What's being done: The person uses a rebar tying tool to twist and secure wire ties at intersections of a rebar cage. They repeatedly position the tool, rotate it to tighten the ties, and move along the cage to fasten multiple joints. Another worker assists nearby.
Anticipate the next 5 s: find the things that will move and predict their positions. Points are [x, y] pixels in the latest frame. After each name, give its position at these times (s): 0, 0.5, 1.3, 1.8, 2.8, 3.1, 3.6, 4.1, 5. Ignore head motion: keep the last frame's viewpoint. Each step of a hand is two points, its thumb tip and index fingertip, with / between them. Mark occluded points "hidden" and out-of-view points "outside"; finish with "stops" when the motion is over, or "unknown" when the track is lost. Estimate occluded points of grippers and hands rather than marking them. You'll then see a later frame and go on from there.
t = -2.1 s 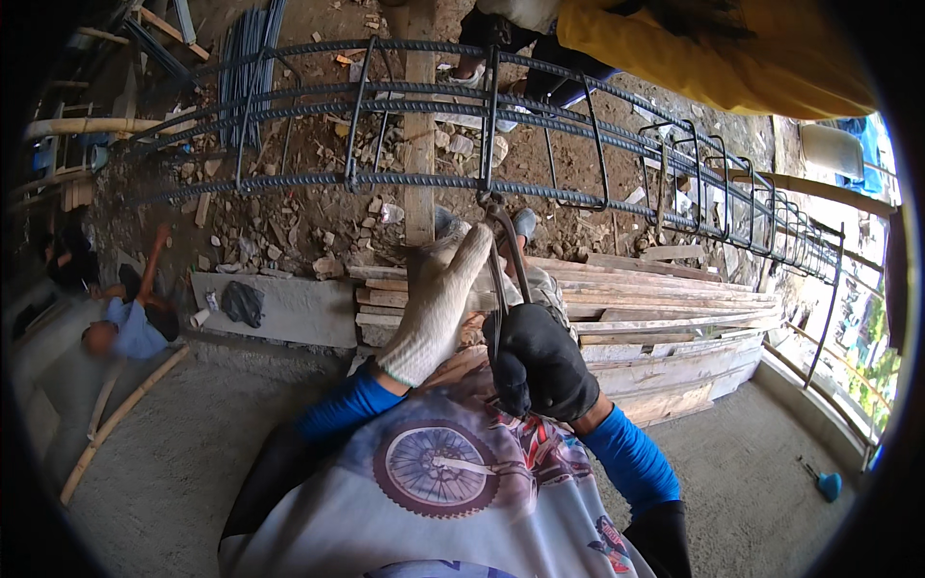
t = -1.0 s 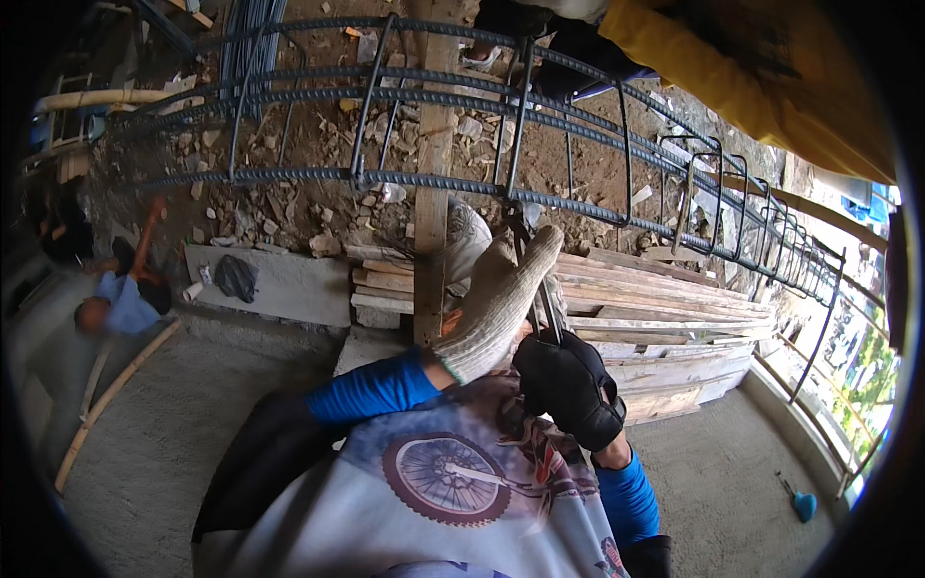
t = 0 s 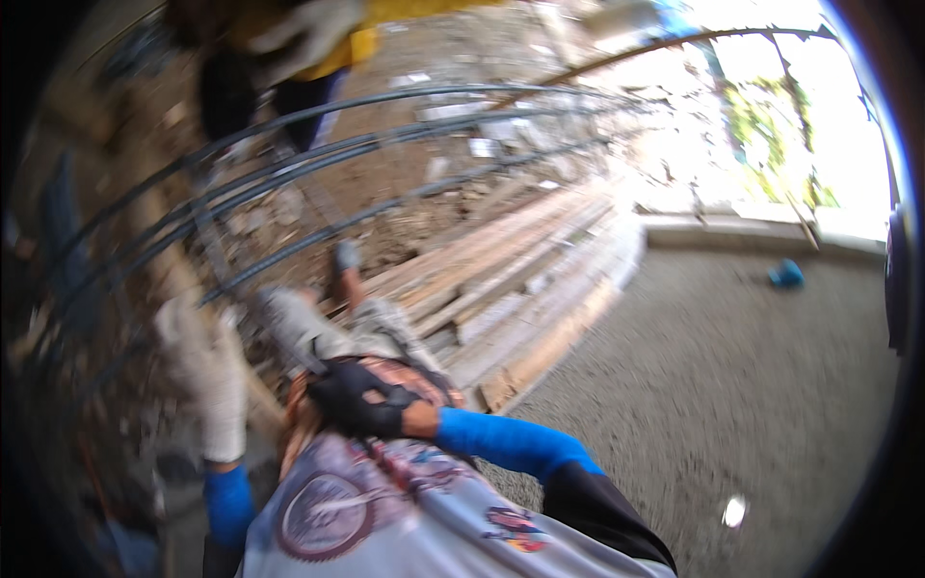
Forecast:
steel rebar tying pincers: [288, 335] [270, 336] [280, 337] [288, 337] [302, 336] [324, 337] [306, 336] [328, 343] [328, 345]
left hand: [225, 315]/[200, 292] [220, 288]/[203, 290] [233, 294]/[223, 282] [265, 301]/[296, 290] [271, 286]/[303, 280] [278, 280]/[303, 276] [270, 290]/[297, 294] [279, 279]/[301, 279] [280, 285]/[303, 292]
right hand: [317, 397]/[321, 397] [306, 392]/[314, 395] [334, 427]/[315, 412] [336, 416]/[339, 413] [374, 431]/[356, 421] [366, 406]/[355, 365] [358, 419]/[354, 413] [367, 404]/[363, 339] [360, 413]/[354, 363]

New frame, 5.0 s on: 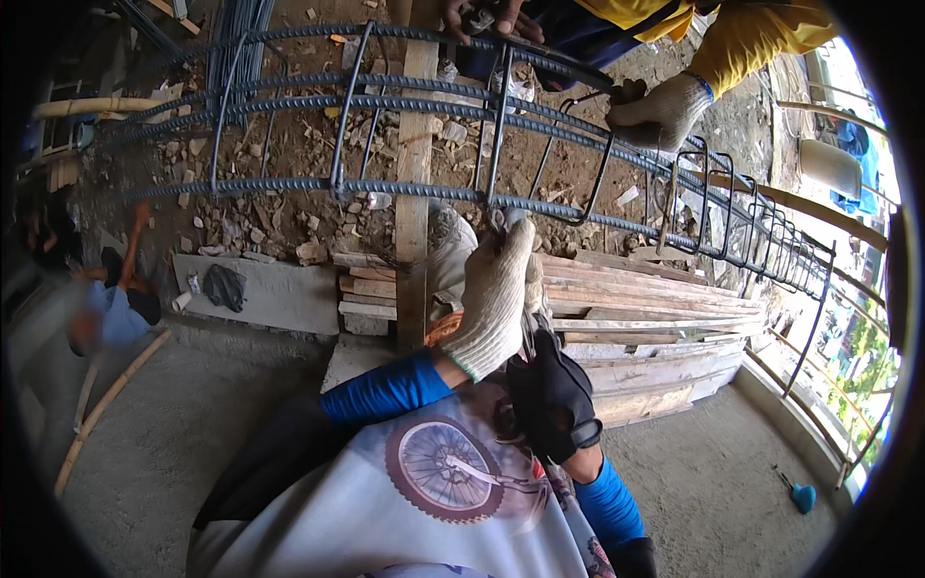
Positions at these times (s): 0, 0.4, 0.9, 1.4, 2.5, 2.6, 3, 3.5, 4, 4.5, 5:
steel rebar tying pincers: [529, 306] [524, 299] [515, 296] [512, 292] [512, 289] [515, 290] [523, 291] [520, 292] [521, 295] [532, 303] [564, 308]
left hand: [529, 226]/[539, 245] [512, 223]/[532, 250] [509, 226]/[528, 251] [502, 222]/[524, 247] [520, 218]/[527, 237] [509, 220]/[522, 237] [510, 215]/[520, 241] [504, 211]/[522, 234] [509, 215]/[524, 229] [527, 248]/[542, 263] [571, 272]/[581, 274]
right hand: [507, 380]/[530, 333] [513, 375]/[503, 351] [517, 384]/[502, 360] [506, 389]/[499, 359] [508, 348]/[526, 316] [523, 358]/[496, 353] [514, 347]/[539, 309] [512, 361]/[539, 307] [520, 363]/[504, 345] [544, 358]/[547, 335] [559, 394]/[559, 383]

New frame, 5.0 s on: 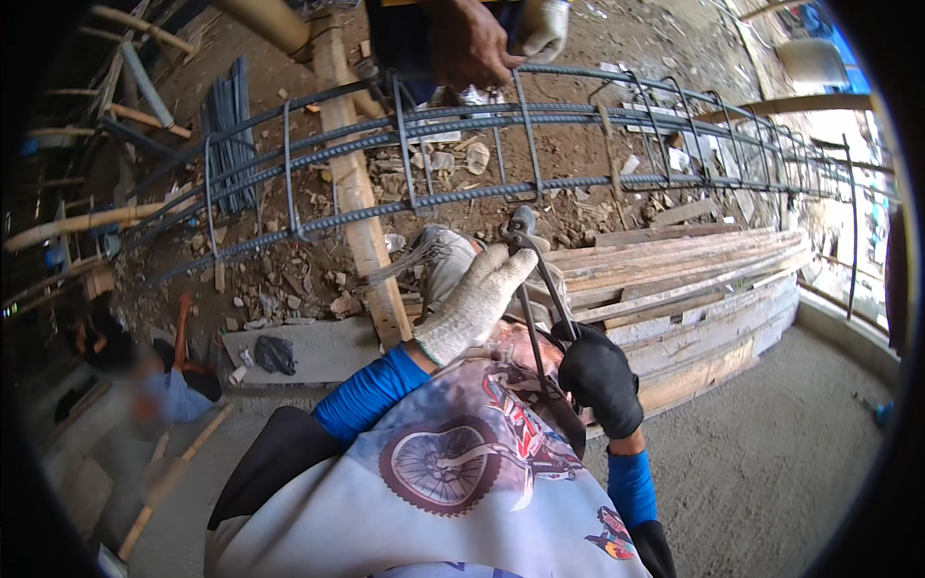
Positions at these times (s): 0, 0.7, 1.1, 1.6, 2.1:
steel rebar tying pincers: [538, 289] [640, 270] [706, 162] [724, 153] [705, 152]
thin tie wire strand: hidden hidden [770, 269] [747, 258] hidden
left hand: [528, 251]/[546, 251] [639, 234]/[631, 248] [714, 116]/[705, 135] [717, 72]/[725, 98] [718, 100]/[707, 106]
right hand: [562, 379]/[559, 367] [659, 338]/[648, 334] [721, 315]/[727, 304] [712, 300]/[706, 294] [693, 309]/[700, 301]

